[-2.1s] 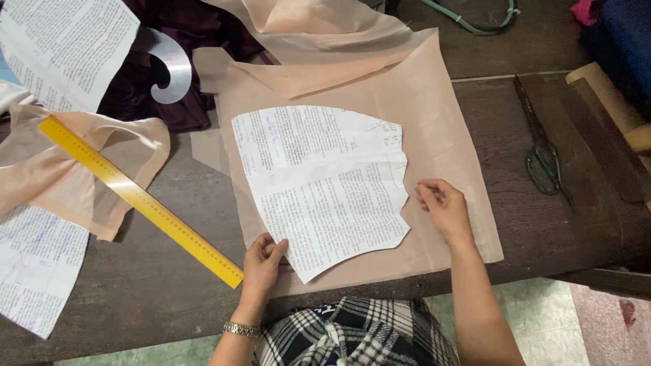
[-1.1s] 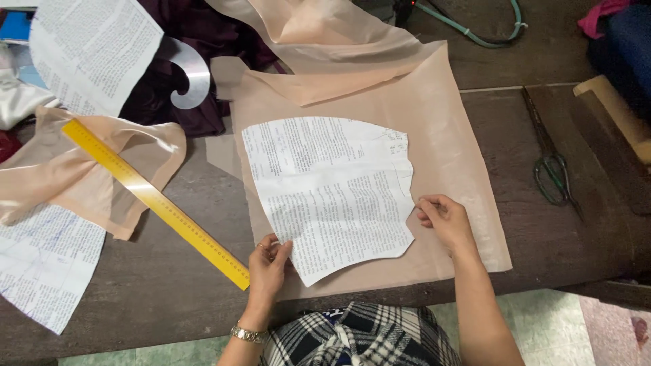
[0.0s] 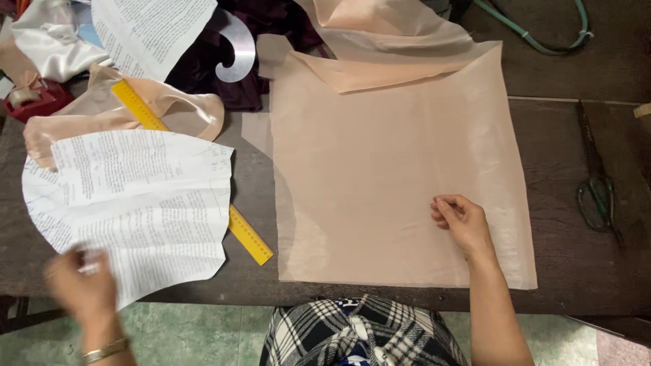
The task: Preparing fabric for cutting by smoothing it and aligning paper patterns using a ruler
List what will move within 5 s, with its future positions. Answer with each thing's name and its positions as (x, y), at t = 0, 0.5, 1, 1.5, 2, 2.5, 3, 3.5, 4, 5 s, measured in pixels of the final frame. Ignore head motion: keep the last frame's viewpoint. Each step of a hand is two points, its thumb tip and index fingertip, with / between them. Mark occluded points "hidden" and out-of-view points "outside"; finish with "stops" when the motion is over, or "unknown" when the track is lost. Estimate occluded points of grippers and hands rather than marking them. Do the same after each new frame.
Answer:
left hand: (107, 251)/(90, 248) (296, 248)/(279, 246) (304, 236)/(294, 230) (307, 221)/(304, 218) (319, 216)/(317, 196) (324, 208)/(325, 199) (350, 229)/(355, 210) (352, 242)/(363, 227) (356, 232)/(366, 209) (352, 218)/(359, 199)
right hand: (439, 203)/(434, 202) (416, 208)/(411, 205) (378, 224)/(375, 212) (334, 254)/(323, 216) (367, 213)/(363, 234) (375, 200)/(373, 211) (383, 203)/(381, 183) (364, 208)/(352, 189) (374, 226)/(364, 202) (373, 228)/(364, 203)

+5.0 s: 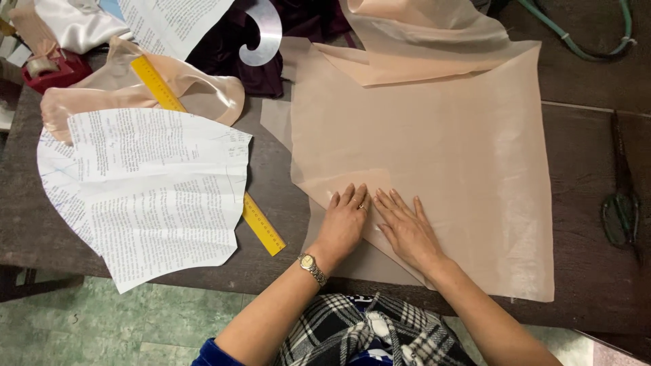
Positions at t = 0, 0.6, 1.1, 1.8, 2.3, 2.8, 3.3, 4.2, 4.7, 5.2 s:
large sheer peach fabric: (422, 161) (422, 161) (422, 161) (422, 161) (422, 161) (418, 162) (419, 163) (464, 171) stops
left hand: (359, 216)/(368, 197) (357, 216)/(368, 197) (356, 215)/(368, 197) (357, 216)/(369, 196) (356, 215)/(368, 197) (355, 218)/(368, 197) (351, 222)/(363, 195) (362, 205)/(361, 173) (361, 203)/(352, 170) (365, 203)/(356, 169)
right hand: (380, 229)/(373, 202) (380, 228)/(373, 199) (382, 225)/(373, 200) (382, 224)/(373, 200) (384, 221)/(375, 199) (383, 201)/(396, 180) (395, 188)/(399, 187) (452, 196)/(463, 171) (391, 201)/(398, 174) (409, 200)/(415, 172)

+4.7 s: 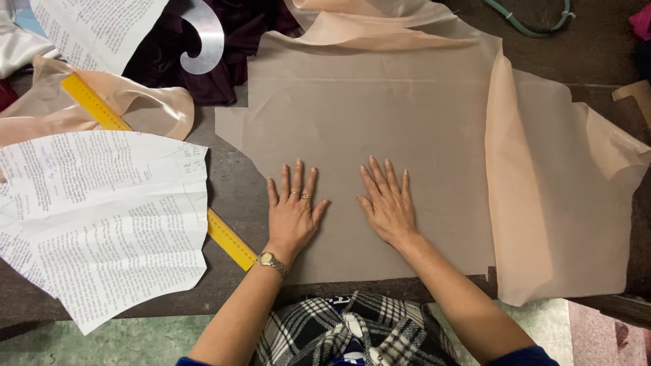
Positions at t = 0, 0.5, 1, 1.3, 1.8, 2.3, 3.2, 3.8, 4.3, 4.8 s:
large sheer peach fabric: (422, 158) (422, 158) (428, 153) (425, 156) (420, 157) (432, 168) (431, 169) (428, 179) stops
left hand: (328, 202)/(316, 170) (333, 203)/(320, 169) (327, 204)/(312, 169) (286, 220)/(277, 193) (240, 251)/(239, 241) (288, 267)/(277, 266) (281, 279)/(270, 272) (279, 290)/(266, 283) stops
right hand: (359, 197)/(362, 169) (376, 194)/(379, 165) (468, 195)/(474, 173) (514, 228)/(511, 220) (534, 263)/(536, 250) (483, 265)/(487, 270) (483, 270)/(496, 269) (482, 287)/(492, 283) stops

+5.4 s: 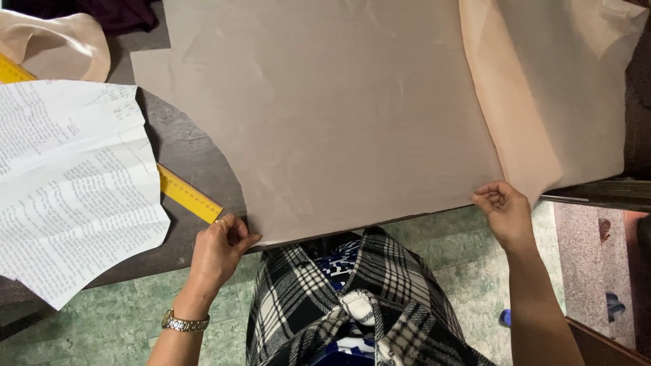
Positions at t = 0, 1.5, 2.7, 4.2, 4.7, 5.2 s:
white printed paper pattern with zigzag edge: (69, 181) (69, 181) (69, 181) (81, 140) (256, 76) (280, 95)
large sheer peach fabric: (399, 85) (399, 86) (357, 35) stops
left hand: (258, 242)/(245, 238) (249, 257)/(260, 246) (29, 263)/(7, 294) (72, 290)/(33, 264) (114, 125)/(100, 98) (154, 115)/(148, 90)
right hand: (472, 196)/(479, 191) (471, 212)/(466, 202) (421, 155)/(416, 158) (81, 14)/(115, 20) (347, 44)/(343, 36) (348, 50)/(348, 52)

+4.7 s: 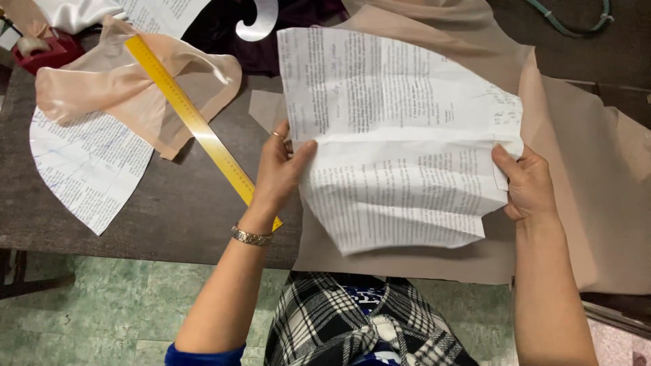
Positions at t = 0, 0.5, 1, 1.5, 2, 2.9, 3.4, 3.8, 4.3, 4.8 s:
white printed paper pattern with zigzag edge: (392, 140) (394, 160) (382, 154) (380, 152) (380, 161) (375, 168) (376, 168) (376, 166) (371, 163) (370, 162)
left hand: (314, 143)/(309, 121) (316, 141)/(318, 122) (318, 141)/(315, 122) (318, 140)/(319, 123) (314, 147)/(310, 140) (306, 149)/(300, 151) stops
right hand: (493, 149)/(490, 141) (482, 151)/(478, 151) (471, 168)/(469, 168) (456, 200)/(462, 198) (456, 205)/(462, 206) (450, 200)/(455, 207) stops

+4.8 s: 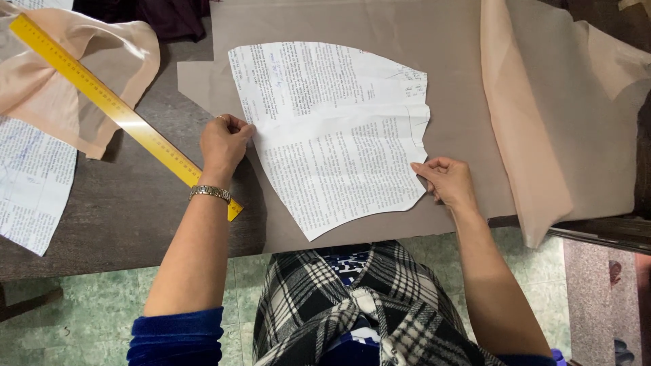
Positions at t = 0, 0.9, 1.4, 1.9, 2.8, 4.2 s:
right hand: (413, 165)/(423, 170) (412, 166)/(420, 172) (434, 130)/(439, 132) (423, 120)/(430, 121) (420, 123)/(427, 127) (418, 122)/(427, 130)

